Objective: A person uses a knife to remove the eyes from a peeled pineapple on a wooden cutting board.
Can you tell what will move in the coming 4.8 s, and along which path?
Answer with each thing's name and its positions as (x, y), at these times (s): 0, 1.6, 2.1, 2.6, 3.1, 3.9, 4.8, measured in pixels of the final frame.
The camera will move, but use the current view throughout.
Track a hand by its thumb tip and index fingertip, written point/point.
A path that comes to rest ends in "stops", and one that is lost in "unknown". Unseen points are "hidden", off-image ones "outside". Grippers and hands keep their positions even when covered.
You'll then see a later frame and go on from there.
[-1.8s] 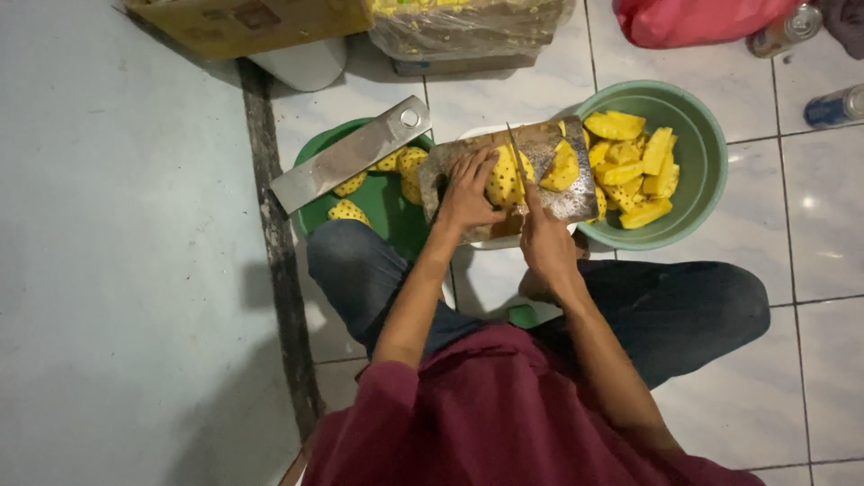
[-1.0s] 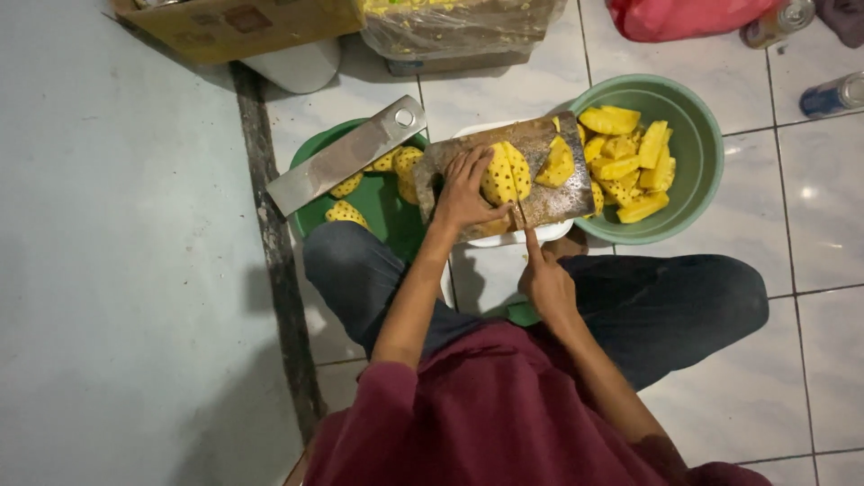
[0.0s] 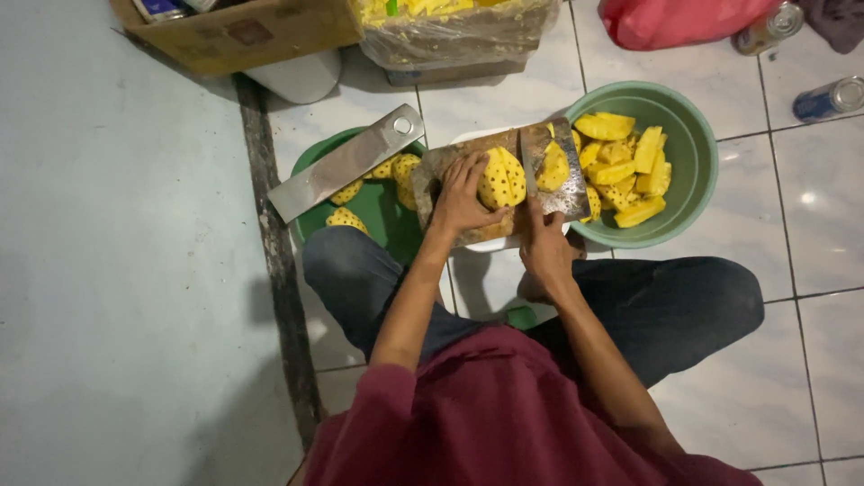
knife with pink handle: (531, 186) (539, 189) (539, 189) (543, 188) (528, 209) (528, 235) (525, 217)
right hand: (530, 236)/(533, 195) (676, 449)/(646, 419) (598, 230)/(608, 241) (547, 238)/(558, 210) (535, 256)/(539, 219) (543, 287)/(534, 242) (533, 263)/(532, 230)

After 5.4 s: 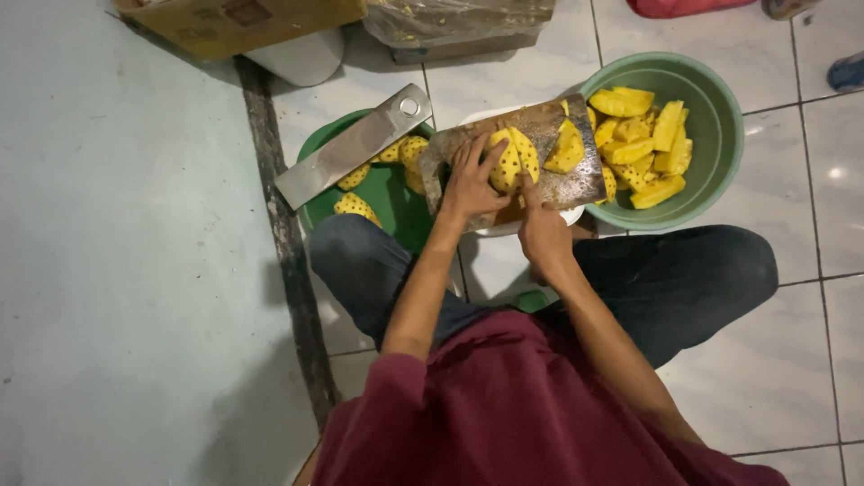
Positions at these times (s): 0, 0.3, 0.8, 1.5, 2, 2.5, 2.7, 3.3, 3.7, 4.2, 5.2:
knife with pink handle: (524, 175) (532, 204) (552, 248) (540, 199) (530, 187) (531, 193) (538, 213) (535, 218) (559, 238) (533, 196) (544, 233)
right hand: (532, 219)/(527, 176) (544, 254)/(539, 210) (560, 296)/(558, 255) (548, 247)/(545, 208) (540, 235)/(537, 194) (541, 240)/(534, 199) (551, 267)/(543, 222) (545, 266)/(541, 223) (563, 285)/(562, 243) (542, 239)/(538, 204) (559, 284)/(551, 242)

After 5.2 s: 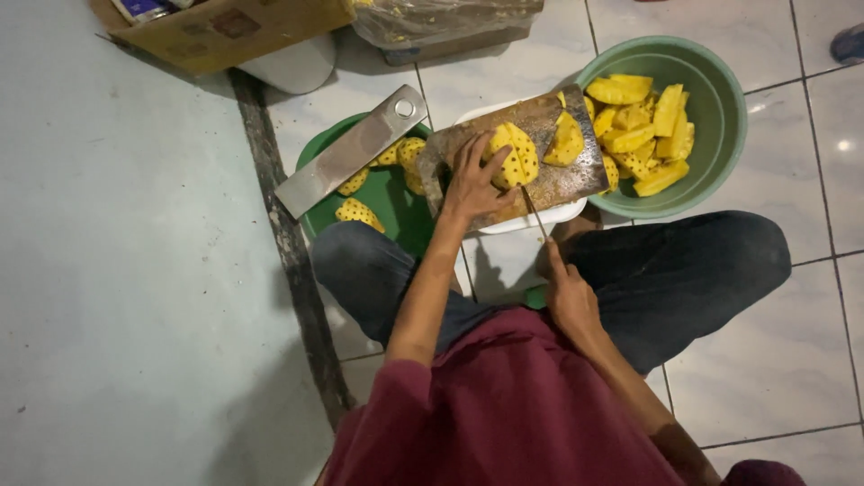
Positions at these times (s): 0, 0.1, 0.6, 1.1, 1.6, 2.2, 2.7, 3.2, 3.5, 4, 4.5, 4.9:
knife with pink handle: (543, 229) (553, 234) (529, 187) (522, 171) (537, 219) (530, 194) (524, 177) (532, 208) (547, 239) (535, 193) (522, 177) (526, 191)
right hand: (560, 280)/(550, 238) (564, 286)/(559, 244) (541, 241)/(535, 201) (532, 212)/(524, 170) (556, 271)/(545, 228) (542, 244)/(535, 204) (534, 220)/(527, 178) (549, 257)/(538, 214) (561, 291)/(554, 248) (546, 244)/(542, 203) (534, 219)/(527, 178) (538, 236)/(530, 193)

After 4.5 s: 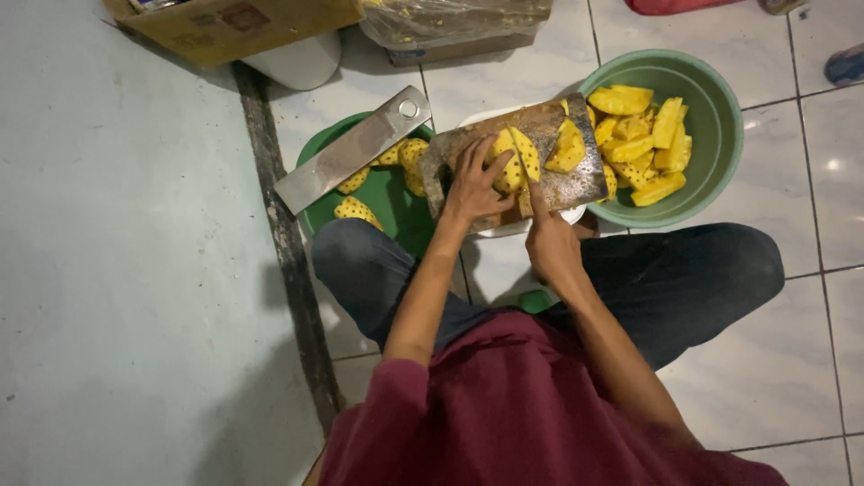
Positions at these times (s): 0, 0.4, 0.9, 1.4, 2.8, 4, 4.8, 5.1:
knife with pink handle: (528, 181) (531, 195) (553, 248) (536, 190) (567, 244) (528, 181) (560, 223) (541, 198)
right hand: (539, 223)/(533, 182) (542, 240)/(535, 197) (563, 299)/(559, 252) (545, 241)/(542, 203) (571, 291)/(571, 250) (540, 227)/(531, 184) (569, 274)/(568, 229) (550, 249)/(546, 207)

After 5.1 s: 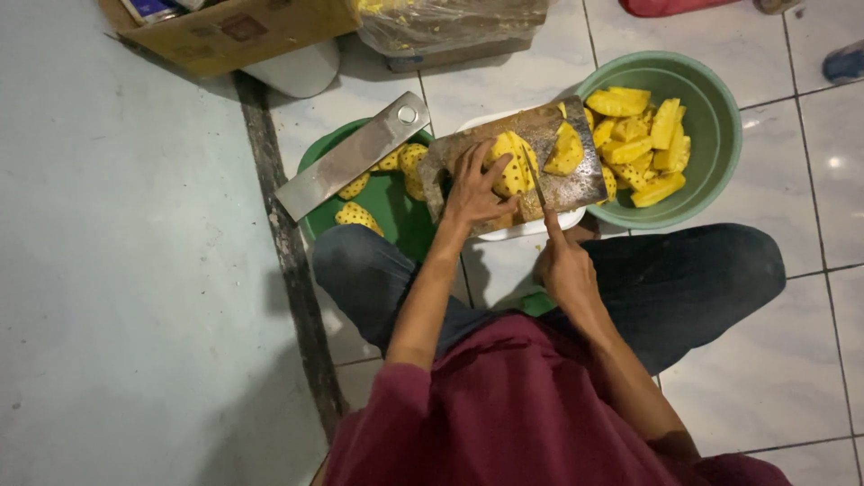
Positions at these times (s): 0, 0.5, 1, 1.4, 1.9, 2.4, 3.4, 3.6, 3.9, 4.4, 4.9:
knife with pink handle: (541, 198) (533, 188) (530, 184) (530, 185) (536, 197) (524, 175) (546, 242) (566, 241) (547, 201) (528, 190) (531, 204)
right hand: (551, 249)/(546, 208) (545, 236)/(540, 198) (541, 232)/(537, 193) (543, 230)/(537, 188) (549, 248)/(544, 209) (536, 225)/(531, 181) (564, 289)/(554, 251) (582, 293)/(578, 253) (558, 257)/(554, 213) (542, 233)/(533, 189) (546, 249)/(535, 208)

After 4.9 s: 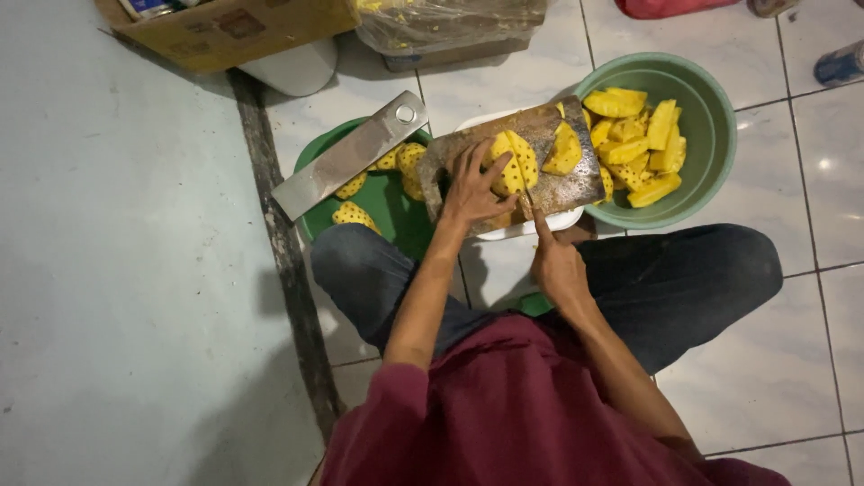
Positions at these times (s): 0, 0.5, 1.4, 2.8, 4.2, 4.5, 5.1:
knife with pink handle: (531, 204) (548, 242) (522, 175) (529, 190) (527, 188) (521, 179) (544, 225)
right hand: (545, 248)/(534, 208) (564, 293)/(555, 251) (533, 215)/(524, 174) (540, 239)/(535, 199) (545, 236)/(534, 192) (538, 228)/(527, 183) (562, 274)/(551, 228)

